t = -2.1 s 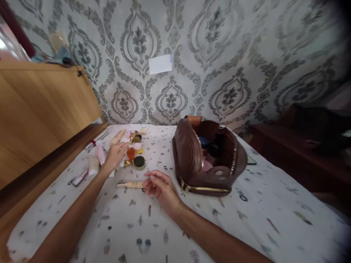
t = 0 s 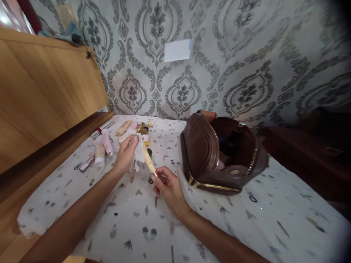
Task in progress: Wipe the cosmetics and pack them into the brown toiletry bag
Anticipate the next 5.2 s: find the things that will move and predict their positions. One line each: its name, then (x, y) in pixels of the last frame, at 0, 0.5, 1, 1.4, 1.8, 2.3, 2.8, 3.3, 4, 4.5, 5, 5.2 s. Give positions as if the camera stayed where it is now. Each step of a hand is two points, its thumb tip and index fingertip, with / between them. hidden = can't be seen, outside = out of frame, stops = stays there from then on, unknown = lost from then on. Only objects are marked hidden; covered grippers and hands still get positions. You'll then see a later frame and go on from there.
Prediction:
beige cosmetic tube with silver cap: (149, 161) (148, 165) (159, 157) (159, 150) (156, 147) (168, 163) (166, 167) (172, 122) (267, 133) (260, 136) (255, 139) (253, 140)
white wipe: (138, 151) (139, 157) (154, 167) (156, 167) (153, 164) (151, 175) (147, 170) (145, 126) (253, 121) (249, 129) (248, 122) (243, 126)
left hand: (138, 135)/(143, 140) (139, 135)/(145, 143) (158, 153)/(160, 156) (164, 161)/(161, 163) (159, 155)/(158, 161) (159, 164)/(156, 171) (153, 178)/(155, 169) (155, 120)/(150, 120) (249, 124)/(254, 123) (244, 135)/(243, 133) (247, 128)/(252, 122) (232, 127)/(250, 123)
right hand: (151, 175)/(153, 178) (151, 175)/(148, 178) (154, 173)/(155, 171) (155, 172)/(156, 164) (163, 167)/(161, 168) (168, 163)/(164, 169) (174, 160)/(168, 167) (175, 163)/(164, 169) (173, 164)/(162, 170) stops

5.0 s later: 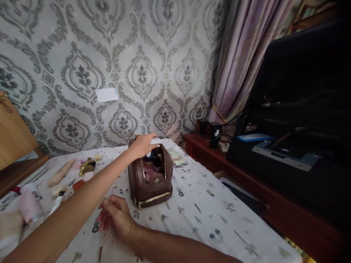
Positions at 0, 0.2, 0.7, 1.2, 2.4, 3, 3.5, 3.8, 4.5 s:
white wipe: (155, 141) (154, 144) (151, 143) (151, 141) (47, 205) (80, 214) (73, 208) (57, 215) (62, 210)
slim white tube with black cap: (56, 204) (56, 204) (56, 204) (56, 204) (55, 200) (87, 213) (82, 216) (74, 221) (75, 217)
left hand: (155, 145)/(158, 140) (148, 146)/(158, 141) (149, 145)/(151, 143) (147, 142)/(153, 138) (53, 207)/(51, 209) (91, 217)/(91, 203) (81, 205)/(79, 210) (60, 201)/(59, 217) (68, 207)/(71, 206)
right hand: (104, 196)/(100, 207) (105, 196)/(100, 207) (104, 198)/(101, 209) (103, 198)/(100, 208) (95, 202)/(96, 211) (95, 204)/(100, 209) (92, 208)/(99, 214) (86, 215)/(94, 216) (87, 215)/(97, 212)

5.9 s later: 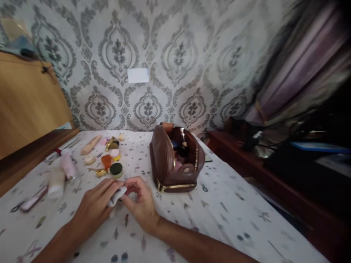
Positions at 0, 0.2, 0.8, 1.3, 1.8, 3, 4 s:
white wipe: (117, 197) (114, 191) (161, 131) (190, 130) (192, 141) (181, 132) (181, 129)
slim white tube with black cap: (121, 193) (134, 180) (180, 134) (194, 140) hidden (176, 142) (178, 141)
left hand: (113, 195)/(124, 185) (108, 190)/(121, 178) (168, 122)/(169, 119) (192, 133)/(191, 133) (192, 142)/(193, 141) (184, 136)/(183, 132) (177, 131)/(187, 132)
right hand: (121, 196)/(124, 185) (124, 194)/(126, 183) (125, 188)/(126, 189) (126, 189)/(125, 191) (125, 189)/(121, 191) (123, 189)/(123, 195) (126, 193)/(125, 196)

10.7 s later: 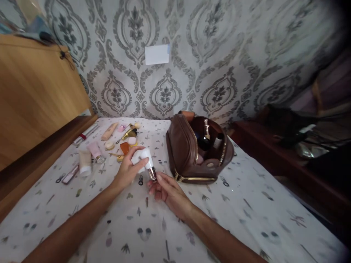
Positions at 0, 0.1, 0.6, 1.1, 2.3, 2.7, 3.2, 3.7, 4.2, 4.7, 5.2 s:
white wipe: (137, 158) (139, 159) (138, 169) (135, 167) (144, 181) (144, 182) (140, 191) (142, 190) (139, 184) (139, 182) (144, 186)
white bottle with silver cap: (149, 163) (151, 164) (150, 178) (148, 182) (152, 184) (151, 184) (151, 188) (152, 185) (152, 183) (153, 181) (156, 183)
left hand: (147, 157)/(144, 150) (149, 161)/(146, 153) (145, 165)/(145, 168) (143, 160)/(144, 172) (151, 176)/(145, 184) (150, 173)/(139, 184) (151, 174)/(148, 185) (153, 177)/(148, 188) (148, 169)/(150, 176) (147, 168)/(149, 175) (151, 170)/(153, 175)
right hand: (156, 175)/(150, 177) (156, 176)/(152, 179) (153, 185)/(151, 189) (154, 187)/(152, 179) (155, 188)/(153, 183) (154, 187)/(153, 183) (157, 187)/(154, 185) (156, 184)/(155, 184) (156, 183)/(157, 179) (156, 184)/(158, 177) (153, 188)/(154, 180)

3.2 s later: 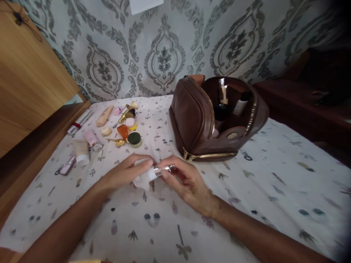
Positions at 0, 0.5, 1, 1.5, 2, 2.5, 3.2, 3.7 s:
white wipe: (142, 178) (143, 176) (140, 170) (139, 168) (146, 171) (148, 175) (138, 169) (137, 165)
white bottle with silver cap: (155, 172) (156, 170) (156, 167) (157, 164) (160, 166) (159, 166) (148, 164) (150, 166)
left hand: (153, 157)/(152, 169) (155, 160)/(151, 173) (149, 151)/(153, 159) (148, 150)/(152, 158) (153, 152)/(157, 157) (154, 163)/(160, 152) (146, 150)/(148, 148) (143, 148)/(145, 139)
right hand: (161, 171)/(157, 169) (160, 168)/(159, 168) (160, 167)/(161, 162) (160, 167)/(162, 160) (156, 173)/(158, 163) (153, 176)/(159, 172) (156, 169)/(155, 167) (152, 176)/(152, 171)

